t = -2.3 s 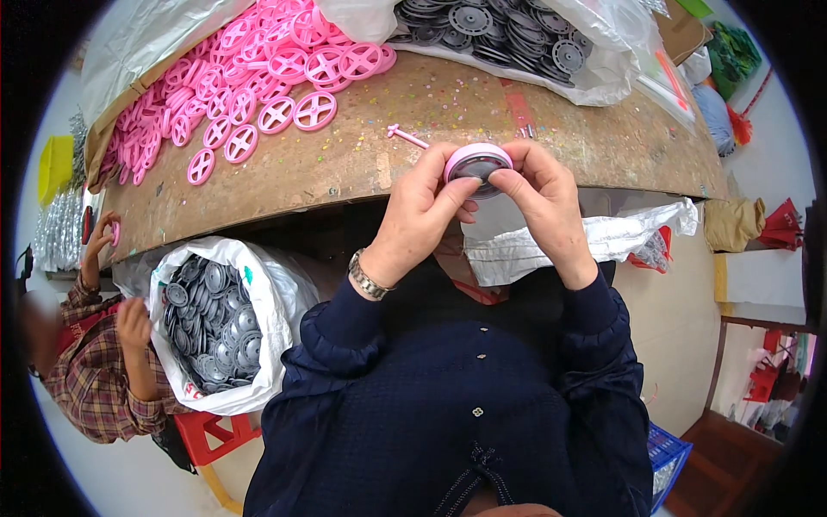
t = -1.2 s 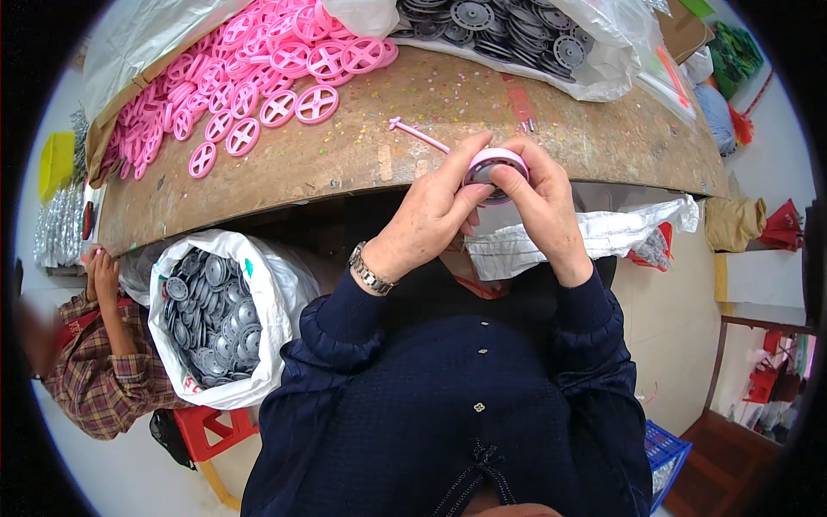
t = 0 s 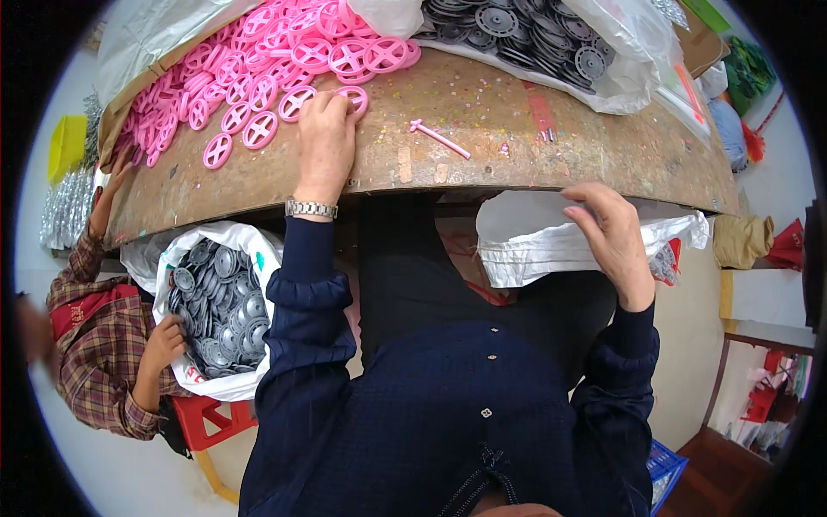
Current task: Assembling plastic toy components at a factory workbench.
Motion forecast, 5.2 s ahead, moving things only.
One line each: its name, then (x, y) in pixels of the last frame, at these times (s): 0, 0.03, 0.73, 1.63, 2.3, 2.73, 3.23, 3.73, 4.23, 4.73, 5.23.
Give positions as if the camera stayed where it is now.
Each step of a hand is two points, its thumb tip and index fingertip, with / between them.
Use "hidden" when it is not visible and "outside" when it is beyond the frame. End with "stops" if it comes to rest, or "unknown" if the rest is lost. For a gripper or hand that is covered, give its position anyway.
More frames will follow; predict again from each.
pink spoked wheel: (348, 103) (355, 101) (474, 138) hidden (463, 131) (473, 152) (482, 148) (495, 162) (483, 157) (499, 164) (574, 196)
gray hubcap disc: hidden hidden hidden hidden (480, 118) (478, 138) (478, 151) (493, 170) (481, 159) (498, 170) (569, 203)
left hand: (352, 114)/(346, 107) (360, 114)/(353, 108) (450, 142)/(461, 135) unknown
right hand: (574, 209)/(576, 191) (569, 206)/(569, 188) (486, 128)/(481, 124) (554, 26)/(558, 20) (517, 147)/(504, 130) (510, 178)/(500, 160) (507, 159)/(509, 127) (505, 163)/(503, 151) (496, 172)/(492, 146) (504, 173)/(500, 154) (581, 206)/(582, 188)

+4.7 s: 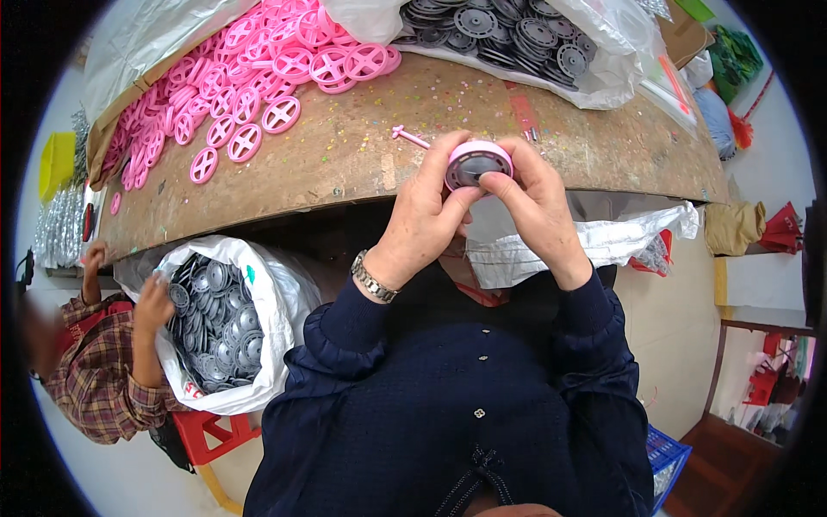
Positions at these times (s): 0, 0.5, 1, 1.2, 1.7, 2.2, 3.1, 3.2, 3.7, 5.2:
pink spoked wheel: (479, 168) (558, 194) hidden hidden hidden hidden hidden hidden hidden hidden
gray hubcap disc: (479, 173) (554, 201) hidden hidden hidden hidden hidden hidden hidden hidden
pink spoked wheel: (367, 61) (367, 61) (365, 60) (362, 63) (424, 83) (439, 130) (418, 118) (419, 119) (447, 142) (479, 166)
gray hubcap disc: (476, 21) (476, 21) (476, 21) (476, 21) (476, 21) (476, 21) (484, 30) (488, 32) (457, 132) (480, 168)
gray hubcap disc: hidden hidden hidden hidden hidden hidden hidden (498, 60) (523, 111) (523, 111)
left hand: (473, 191)/(466, 136) (434, 117)/(406, 76) (388, 70)/(356, 47) (383, 79)/(369, 55) (409, 104)/(413, 93) (434, 128)/(438, 114) (410, 121)/(417, 106) (409, 118)/(418, 107) (422, 127)/(451, 123) (470, 168)/(472, 145)
right hand: (486, 176)/(481, 156) (566, 204)/(565, 186) (560, 217)/(560, 197) (534, 191)/(530, 172) (475, 92)/(472, 88) (456, 114)/(452, 104) (486, 29)/(508, 30) (500, 37)/(505, 31) (489, 142)/(471, 124) (492, 154)/(485, 155)

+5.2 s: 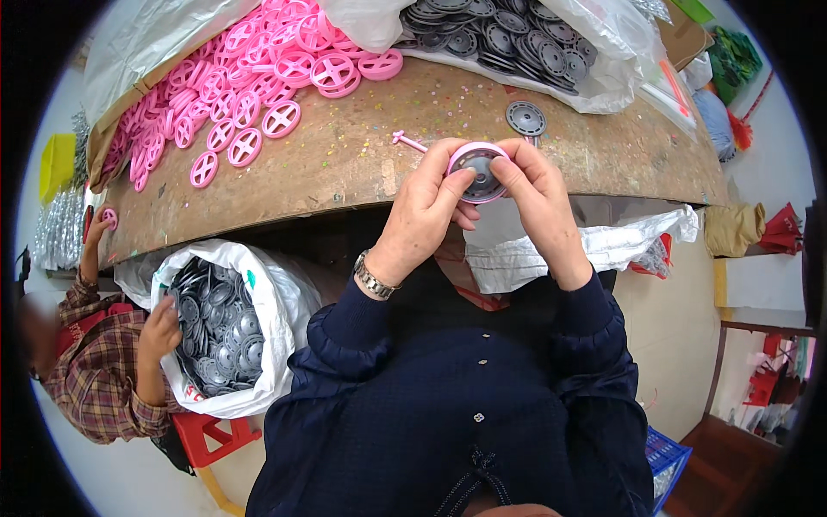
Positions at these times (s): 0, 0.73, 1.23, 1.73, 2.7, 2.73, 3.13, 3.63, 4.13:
pink spoked wheel: (479, 172) (484, 180) (563, 205) hidden hidden hidden hidden hidden hidden
gray hubcap disc: (481, 174) (484, 188) (559, 212) hidden hidden hidden hidden hidden hidden
gray hubcap disc: (525, 118) (525, 118) (525, 118) (527, 118) (519, 111) (519, 112) (503, 115) (490, 135) (487, 150)
pink spoked wheel: (380, 62) (380, 62) (380, 62) (382, 63) (380, 73) (385, 76) (418, 107) (456, 145) (461, 144)
left hand: (471, 174)/(473, 150) (477, 199)/(482, 152) (446, 168)/(451, 140) (383, 89)/(379, 69) (380, 83)/(383, 75) (383, 85)/(386, 78) (383, 107)/(394, 109) (442, 179)/(454, 163) (441, 158)/(427, 123)
right hand: (493, 160)/(486, 161) (483, 186)/(486, 171) (561, 217)/(569, 196) (542, 121)/(551, 115) (529, 105)/(536, 109) (529, 104)/(535, 111) (518, 110)/(518, 113) (512, 121)/(502, 128) (505, 137)/(503, 141)

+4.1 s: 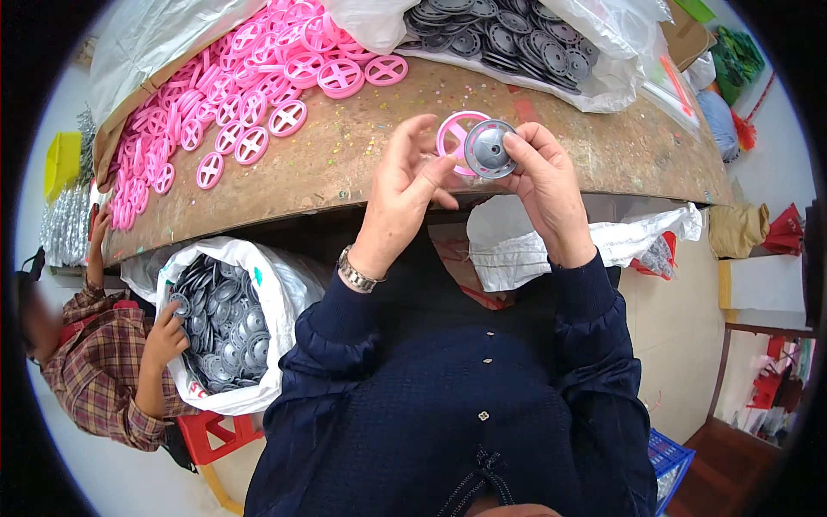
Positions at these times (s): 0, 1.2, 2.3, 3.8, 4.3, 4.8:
gray hubcap disc: (491, 147) (486, 184) (494, 183) hidden hidden hidden
pink spoked wheel: (465, 142) (486, 175) (494, 179) hidden hidden hidden
pink spoked wheel: (340, 75) (340, 75) (340, 75) (417, 118) (434, 132) (427, 130)
left hand: (446, 156)/(432, 122) (477, 179)/(478, 161) (480, 191)/(483, 148) (425, 142)/(405, 86) (430, 141)/(433, 118) (422, 138)/(426, 119)
right hand: (509, 135)/(507, 140) (495, 171)/(495, 164) (499, 183)/(497, 165) (474, 133)/(480, 110) (480, 110)/(479, 99) (551, 59)/(571, 52)

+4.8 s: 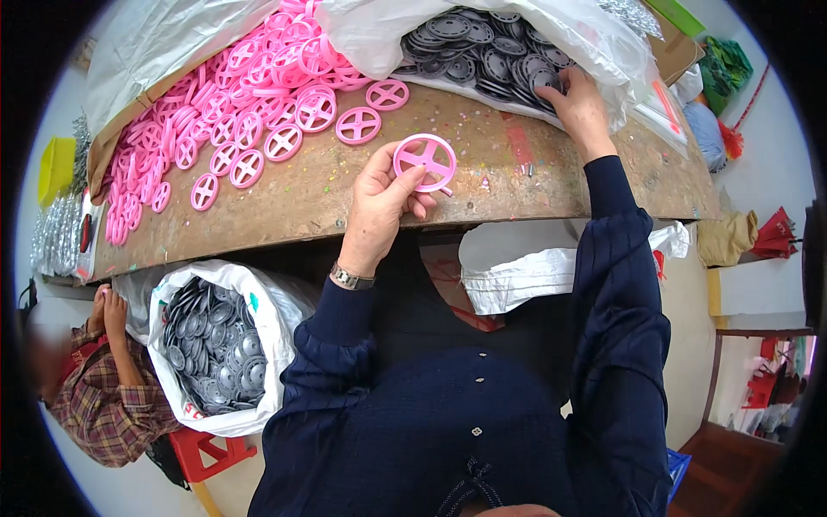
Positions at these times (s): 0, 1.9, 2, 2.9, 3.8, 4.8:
pink spoked wheel: (424, 163) (475, 198) (478, 200) hidden hidden hidden
gray hubcap disc: (548, 85) (471, 195) (475, 196) hidden hidden hidden
pink spoked wheel: (358, 125) (358, 125) (358, 125) (360, 122) (433, 172) (471, 188)
gray hubcap disc: hidden hidden hidden hidden (551, 83) (469, 191)
left hand: (418, 167)/(421, 147) (470, 208)/(464, 168) (470, 210)/(465, 170) (388, 131)/(363, 113) (404, 154)/(432, 154) (440, 168)/(470, 173)
right hand: (543, 84)/(563, 75) (490, 205)/(490, 183) (491, 207)/(490, 182) (576, 250)/(580, 234) (545, 81)/(566, 71) (482, 187)/(486, 170)

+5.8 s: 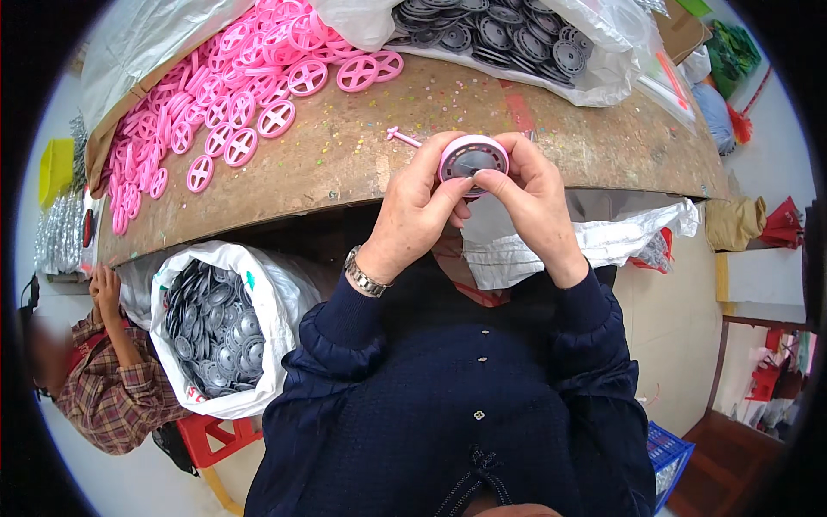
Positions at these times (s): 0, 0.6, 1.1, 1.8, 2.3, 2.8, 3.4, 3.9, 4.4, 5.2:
pink spoked wheel: (473, 164) (529, 184) hidden hidden hidden hidden hidden hidden hidden hidden
gray hubcap disc: (473, 167) (528, 191) hidden hidden hidden hidden hidden hidden hidden hidden
pink spoked wheel: (358, 72) (358, 72) (358, 69) (383, 102) (396, 95) (444, 122) (458, 150) (468, 163) (469, 166) (525, 179)
gray hubcap disc: (569, 56) (569, 56) (569, 56) (569, 54) (577, 42) (468, 120) (456, 152) (466, 170) (468, 170) (521, 185)
left hand: (465, 181)/(465, 139) (445, 143)/(439, 100) (372, 86)/(354, 72) (383, 117)/(375, 109) (378, 99)/(380, 101) (407, 116)/(422, 120) (448, 149)/(453, 136) (452, 164)/(458, 152) (460, 161)/(466, 151) (460, 152)/(461, 116)
right hand: (481, 169)/(480, 153) (536, 194)/(541, 175) (573, 207)/(576, 190) (564, 57)/(583, 43) (569, 61)/(586, 61) (489, 114)/(494, 121) (477, 145)/(483, 129) (483, 162)/(479, 151) (478, 177)/(475, 149) (532, 188)/(534, 168)

